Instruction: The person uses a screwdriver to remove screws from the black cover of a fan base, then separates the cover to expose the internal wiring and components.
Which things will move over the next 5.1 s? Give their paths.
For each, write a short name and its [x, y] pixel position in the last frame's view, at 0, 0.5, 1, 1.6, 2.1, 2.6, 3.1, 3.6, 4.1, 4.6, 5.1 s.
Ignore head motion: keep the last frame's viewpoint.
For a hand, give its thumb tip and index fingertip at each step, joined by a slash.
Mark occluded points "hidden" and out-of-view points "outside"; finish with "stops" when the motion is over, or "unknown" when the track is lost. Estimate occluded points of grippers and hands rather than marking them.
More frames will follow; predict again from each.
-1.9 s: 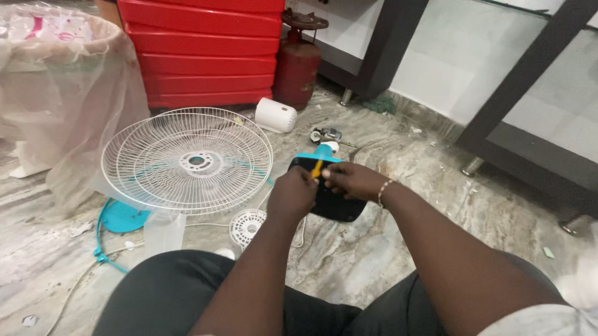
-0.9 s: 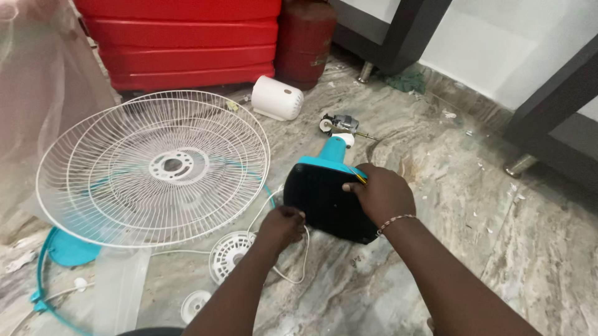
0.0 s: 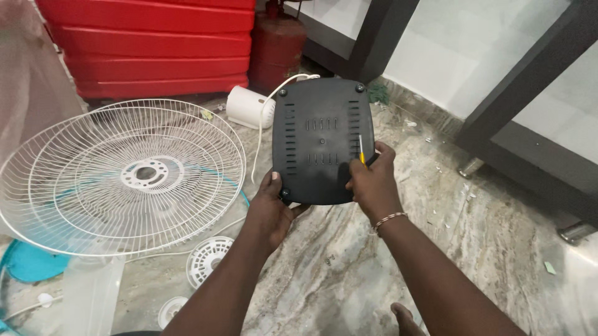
fan base with black cover: [322, 141] [310, 129] [287, 120] [279, 111] [324, 122] [315, 119] [325, 119] stops
yellow screwdriver: [362, 156] [351, 151] [341, 143] [309, 144] [288, 150] [300, 143] [295, 146] [298, 144] [300, 141] [297, 140] [294, 141]
small black rubber foot with screw: [285, 193] [272, 179] [255, 173] [255, 169] [277, 173] [277, 169] [281, 169] stops
left hand: [275, 174]/[287, 164] [263, 160]/[274, 147] [274, 163]/[259, 148] [274, 159]/[259, 144] [295, 175]/[278, 147] [294, 165]/[283, 142] [299, 169]/[281, 141] stops
right hand: [354, 162]/[373, 148] [345, 160]/[351, 132] [332, 153]/[340, 130] [304, 156]/[309, 130] [280, 159]/[279, 138] [282, 150]/[295, 146] [284, 146]/[291, 121] [291, 142]/[296, 120] [289, 140]/[295, 120] [286, 140]/[293, 125] [284, 141]/[291, 125]

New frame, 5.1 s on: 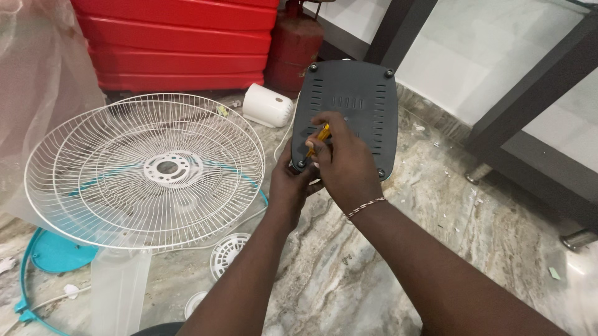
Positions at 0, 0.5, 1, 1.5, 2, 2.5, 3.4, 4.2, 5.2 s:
yellow screwdriver: [320, 139] [321, 139] [322, 141] [307, 143] [301, 156] [307, 140] [307, 149] [302, 148] [308, 139]
left hand: [316, 167]/[300, 136] [318, 166]/[299, 136] [320, 166]/[299, 138] [317, 171]/[302, 140] [317, 170]/[299, 140] [321, 172]/[305, 145] [317, 168]/[299, 141] [318, 172]/[305, 150] [318, 172]/[306, 148]
right hand: [310, 139]/[316, 123] [310, 140]/[319, 125] [309, 140]/[324, 129] [300, 151]/[302, 136] [309, 166]/[299, 151] [302, 145]/[300, 129] [314, 154]/[297, 130] [305, 160]/[292, 137] [296, 146]/[309, 134]

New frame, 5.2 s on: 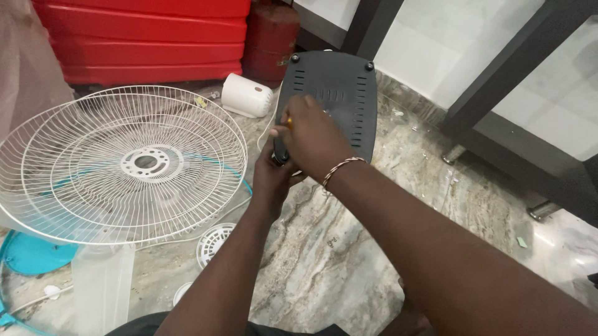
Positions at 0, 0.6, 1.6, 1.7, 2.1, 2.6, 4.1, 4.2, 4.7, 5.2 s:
yellow screwdriver: [288, 125] [292, 127] [278, 129] [277, 129] [280, 125] [272, 130] [270, 129] [274, 135] [268, 142] [274, 140]
right hand: [276, 132]/[289, 119] [281, 133]/[286, 121] [275, 133]/[271, 111] [277, 127]/[268, 107] [273, 129]/[271, 100] [268, 136]/[263, 108] [270, 138]/[262, 124] [265, 139]/[265, 130] [260, 151]/[257, 135] [263, 148]/[264, 134]

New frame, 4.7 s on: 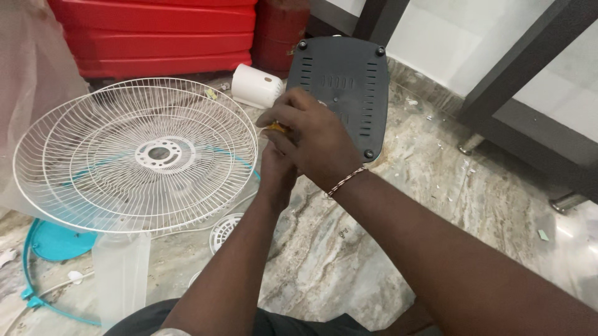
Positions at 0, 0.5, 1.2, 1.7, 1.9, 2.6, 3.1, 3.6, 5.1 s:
yellow screwdriver: [277, 128] [282, 126] [281, 123] [285, 122] [286, 126] [290, 109] [306, 136] [302, 139] [329, 167]
small black rubber foot with screw: [283, 148] [282, 148] hidden hidden hidden [286, 144] [290, 144] [294, 141] [320, 175]
left hand: [307, 141]/[300, 125] [303, 139]/[294, 125] [298, 136]/[295, 121] [300, 139]/[292, 117] [294, 133]/[289, 117] [304, 149]/[288, 118] [293, 141]/[284, 119] [312, 158]/[293, 115] [308, 156]/[288, 123]
right hand: [268, 137]/[265, 121] [272, 134]/[272, 120] [276, 137]/[270, 115] [281, 129]/[278, 110] [275, 140]/[277, 114] [287, 115]/[293, 100] [288, 157]/[305, 140] [292, 154]/[306, 137] [312, 187]/[317, 175]

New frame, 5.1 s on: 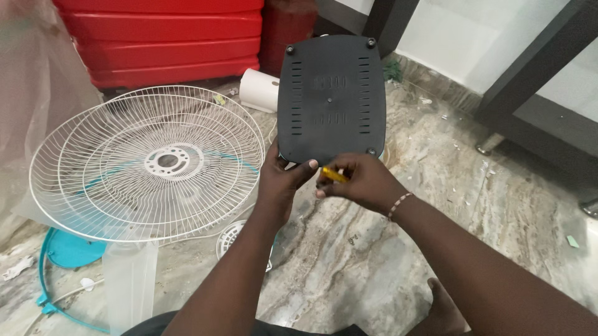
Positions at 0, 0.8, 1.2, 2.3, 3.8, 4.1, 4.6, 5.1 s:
fan base with black cover: [330, 100] [338, 118] [336, 123] [330, 127] [317, 106] stops
yellow screwdriver: [335, 175] [330, 229] [332, 230] [376, 166] [374, 140] [369, 135] [360, 134] [343, 135]
small black rubber foot with screw: [320, 189] [329, 231] [329, 232] [324, 235] stops
left hand: [313, 165]/[293, 131] [318, 172]/[297, 146] [317, 178]/[293, 151] [320, 181]/[300, 172] [333, 163]/[279, 143] stops
right hand: [317, 197]/[323, 184] [328, 239]/[327, 224] [329, 242]/[330, 223] [372, 146]/[366, 137] [358, 137]/[383, 109] [349, 136]/[372, 110] [340, 143]/[357, 128] [329, 150]/[345, 129]

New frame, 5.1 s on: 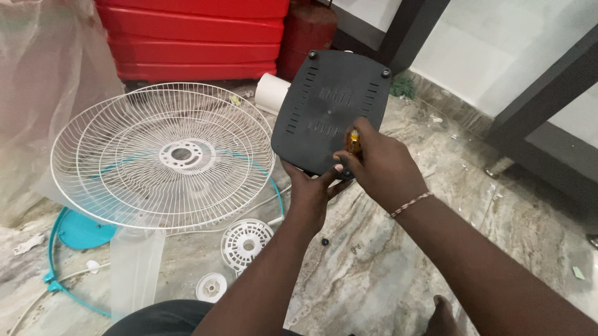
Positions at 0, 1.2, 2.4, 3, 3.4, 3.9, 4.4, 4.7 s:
yellow screwdriver: [353, 145] [355, 146] [340, 154] [343, 154] [346, 155] [341, 147] [337, 153] [338, 152]
right hand: [338, 157]/[355, 139] [352, 136]/[352, 122] [339, 156]/[327, 137] [338, 151]/[326, 135] [342, 151]/[332, 137] [328, 151]/[335, 139] [343, 160]/[326, 140] [337, 158]/[330, 148]

